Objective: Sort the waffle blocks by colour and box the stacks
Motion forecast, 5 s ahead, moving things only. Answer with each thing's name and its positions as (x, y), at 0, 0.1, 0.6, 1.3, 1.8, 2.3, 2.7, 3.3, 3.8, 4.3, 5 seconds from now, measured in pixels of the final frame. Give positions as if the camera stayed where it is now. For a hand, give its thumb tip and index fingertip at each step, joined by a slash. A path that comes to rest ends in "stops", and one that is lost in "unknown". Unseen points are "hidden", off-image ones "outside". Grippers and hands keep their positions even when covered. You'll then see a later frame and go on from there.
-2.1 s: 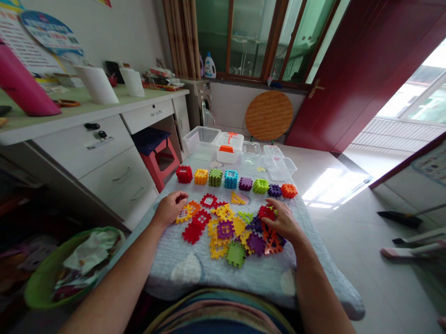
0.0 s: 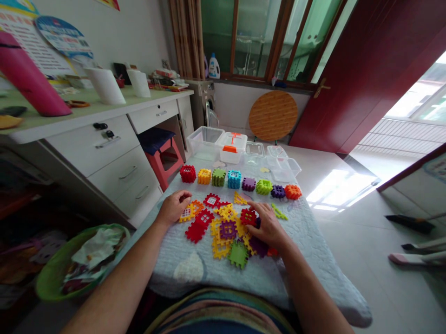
small stack of red waffle squares: (249, 217) (248, 219) (248, 219) (249, 216) (184, 163) (188, 165) stops
yellow lattice waffle square: (186, 213) (186, 213) (186, 213) (186, 213) (186, 213) (186, 213) (186, 213) (186, 213) (184, 209) (193, 207) (193, 207)
left hand: (191, 199)/(192, 197) (190, 198)/(191, 196) (240, 222)/(247, 206) (244, 225)/(249, 213) (183, 173)/(188, 163) (181, 171)/(189, 167) (181, 174)/(191, 167) (186, 207)/(197, 194) (187, 217)/(194, 198) (221, 212)/(224, 208) (222, 211)/(233, 205)
right hand: (249, 225)/(245, 204) (248, 227)/(244, 205) (272, 206)/(274, 197) (280, 203)/(280, 198) (277, 204)/(278, 199) (277, 205)/(277, 200) (277, 205)/(277, 200) (275, 205)/(275, 200) (274, 206)/(272, 202) stops

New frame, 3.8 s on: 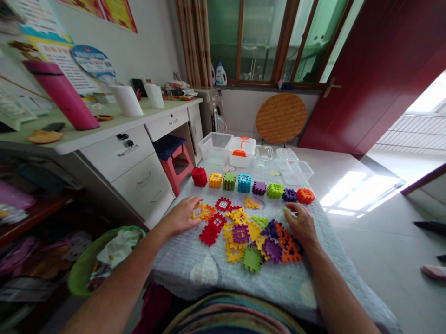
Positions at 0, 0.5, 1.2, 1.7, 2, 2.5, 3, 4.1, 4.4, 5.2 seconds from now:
yellow lattice waffle square: (197, 212) (206, 211) (206, 211) (206, 211) (206, 211) (205, 212) (206, 211) (216, 174) stops
yellow cut-out waffle square: (239, 216) (239, 216) (240, 214) (239, 215) (212, 201) (206, 209) (207, 209) (216, 173) stops
left hand: (200, 220)/(206, 202) (233, 216)/(235, 212) (234, 215)/(245, 209) (233, 219)/(246, 210) (210, 210)/(218, 195) (203, 218)/(211, 202) (205, 218)/(209, 207) (212, 180)/(218, 174) (211, 179)/(218, 174) (218, 179)/(225, 168)

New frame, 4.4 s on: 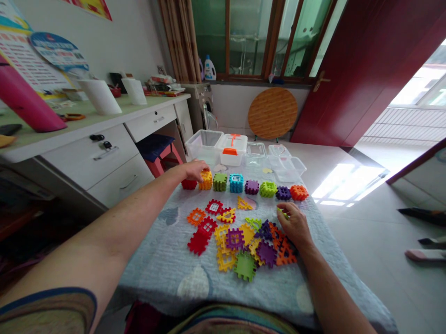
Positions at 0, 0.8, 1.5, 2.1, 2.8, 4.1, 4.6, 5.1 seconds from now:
purple window waffle square: (235, 239) (235, 239) (235, 238) (245, 216) (245, 216) (252, 184) stops
solid green waffle square: (245, 266) (245, 266) (245, 266) (245, 266) (245, 266) (245, 266) (245, 266) (246, 249)
solid purple waffle square: (266, 253) (266, 253) (266, 253) (266, 253) (266, 253) (266, 253) (266, 250) (256, 234)
left hand: (200, 181)/(208, 175) (208, 181)/(215, 168) (234, 247)/(238, 240) (242, 205)/(243, 203) (209, 206)/(210, 205) (208, 207)/(209, 205) (237, 246)/(240, 223) (250, 257)/(255, 239)
right hand: (279, 211)/(276, 209) (279, 211)/(277, 208) (277, 213)/(274, 209) (275, 214)/(272, 211) (245, 224)/(246, 213) (264, 207)/(260, 195) (267, 270)/(261, 226) (267, 230)/(262, 228)

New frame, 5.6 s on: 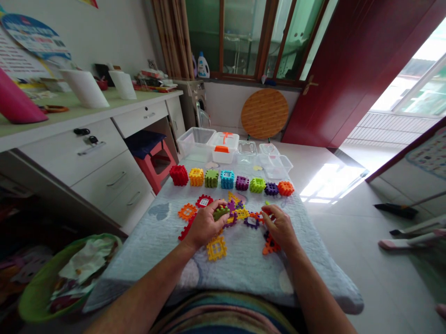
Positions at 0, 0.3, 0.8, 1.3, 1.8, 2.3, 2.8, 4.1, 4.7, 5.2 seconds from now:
solid green waffle square: (221, 214) (217, 207) (218, 208) (213, 210) (208, 212) (210, 213) (210, 213) hidden hidden hidden
purple frame waffle square: (230, 220) (227, 221) (227, 221) (227, 221) (227, 221) hidden hidden (228, 216) (224, 205) (225, 204)
yellow window waffle square: (242, 214) (242, 214) (242, 214) (242, 214) (244, 211) (230, 220) (231, 220) (250, 213) stops
left hand: (228, 216)/(228, 206) (219, 212)/(220, 198) (216, 214)/(220, 204) (207, 209)/(217, 203) (211, 212)/(216, 204) (214, 213)/(219, 206) (214, 214)/(219, 207) (228, 224)/(228, 210) (228, 210)/(222, 200) (228, 209)/(220, 203)
right hand: (263, 213)/(260, 211) (264, 213)/(261, 210) (254, 221)/(251, 212) (249, 219)/(247, 211) (244, 218)/(242, 204) (240, 217)/(239, 204) (236, 227)/(230, 212) (258, 209)/(257, 201) stops

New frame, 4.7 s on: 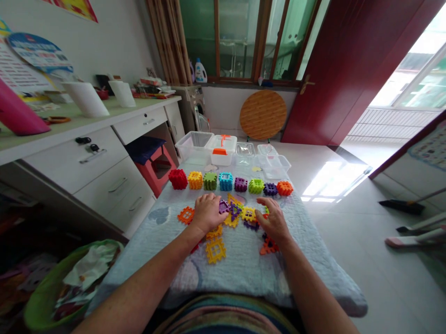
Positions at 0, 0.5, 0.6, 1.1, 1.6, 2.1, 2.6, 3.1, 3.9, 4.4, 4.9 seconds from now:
purple frame waffle square: (223, 207) (224, 206) (224, 206) (239, 178) stops
left hand: (226, 213)/(221, 202) (227, 211)/(219, 205) (226, 211)/(219, 205) (240, 188)/(238, 176) (242, 186)/(242, 177) (243, 192)/(243, 179) (243, 190)/(244, 177) (213, 193)/(212, 182) (199, 207)/(199, 203) (195, 206)/(197, 203) (195, 205)/(197, 203)
right hand: (257, 211)/(256, 203) (257, 211)/(256, 203) (258, 211)/(256, 203) (260, 210)/(257, 202) (260, 210)/(257, 203) (259, 210)/(257, 203) (260, 210)/(257, 202) (272, 199)/(270, 196) (284, 197)/(276, 197) (289, 197)/(278, 196) (273, 200)/(271, 199)

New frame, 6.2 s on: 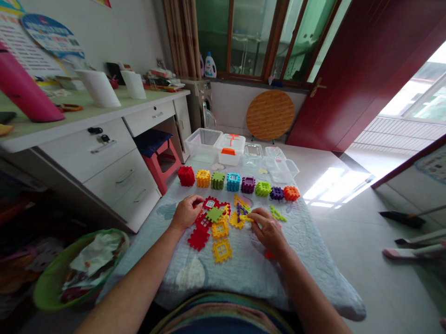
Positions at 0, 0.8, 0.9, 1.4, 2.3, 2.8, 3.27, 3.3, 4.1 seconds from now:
yellow window waffle square: (247, 219) (238, 232) (238, 232) (238, 232) (239, 235) stops
solid yellow waffle square: (237, 221) (237, 221) (237, 221) (237, 221) (235, 222) (236, 223) (244, 206) (245, 206) (246, 215)
dark purple waffle triangle: (241, 212) (240, 216) (240, 215) (244, 212) (264, 206) (264, 206) hidden hidden hidden
right hand: (252, 221)/(244, 218) (246, 217)/(235, 213) (246, 215)/(237, 216) (252, 216)/(239, 208) (241, 221)/(239, 223) (241, 218)/(240, 219) (252, 208)/(249, 208) (253, 207)/(249, 207) (248, 223)/(244, 209)

